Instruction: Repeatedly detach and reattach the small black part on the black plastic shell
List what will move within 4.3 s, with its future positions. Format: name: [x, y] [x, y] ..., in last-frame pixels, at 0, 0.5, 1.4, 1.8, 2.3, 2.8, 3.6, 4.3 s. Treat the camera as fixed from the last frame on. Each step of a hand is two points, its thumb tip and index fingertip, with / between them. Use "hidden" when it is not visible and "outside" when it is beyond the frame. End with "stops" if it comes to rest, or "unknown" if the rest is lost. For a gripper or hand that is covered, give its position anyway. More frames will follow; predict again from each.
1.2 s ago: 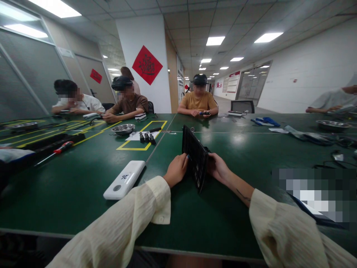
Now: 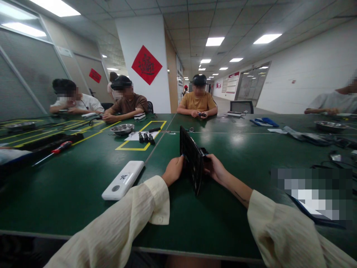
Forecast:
left hand: [184, 156]/[183, 167] [185, 156]/[185, 161] stops

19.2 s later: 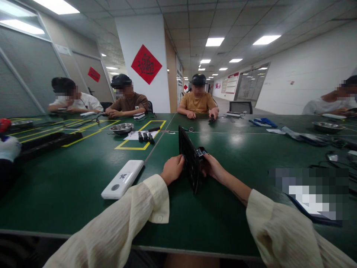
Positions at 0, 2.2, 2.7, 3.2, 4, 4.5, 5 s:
black plastic shell: [189, 159] [188, 162] [183, 164] [180, 165] [183, 159] stops
small black part: [201, 155] [203, 149] [194, 147] [182, 150] [184, 146] stops
right hand: [202, 153]/[199, 157] [198, 152]/[200, 162] [191, 153]/[197, 162] [175, 165]/[188, 168] [169, 178]/[168, 167] [165, 179]/[166, 168] [165, 178]/[164, 171]

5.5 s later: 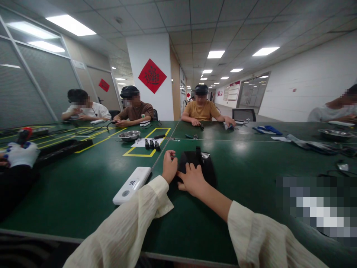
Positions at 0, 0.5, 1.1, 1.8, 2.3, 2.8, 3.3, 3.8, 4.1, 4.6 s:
black plastic shell: [197, 167] [225, 164] [239, 162] [266, 159] [272, 160] stops
small black part: [200, 154] [225, 151] [239, 150] [266, 148] [272, 148] [271, 145] [269, 145] [259, 139] [198, 148] [164, 168]
left hand: [174, 159]/[174, 154] [177, 161]/[178, 156] [178, 161]/[179, 156] [180, 163]/[182, 159] [178, 157]/[176, 152] [179, 158]/[178, 154] [180, 159]/[180, 157] [177, 158]/[175, 154] [176, 155]/[174, 152] [176, 157]/[181, 157]
right hand: [177, 182]/[177, 173] [213, 165]/[210, 161] [221, 165]/[225, 157] [251, 161]/[249, 158] [257, 161]/[257, 161] unknown

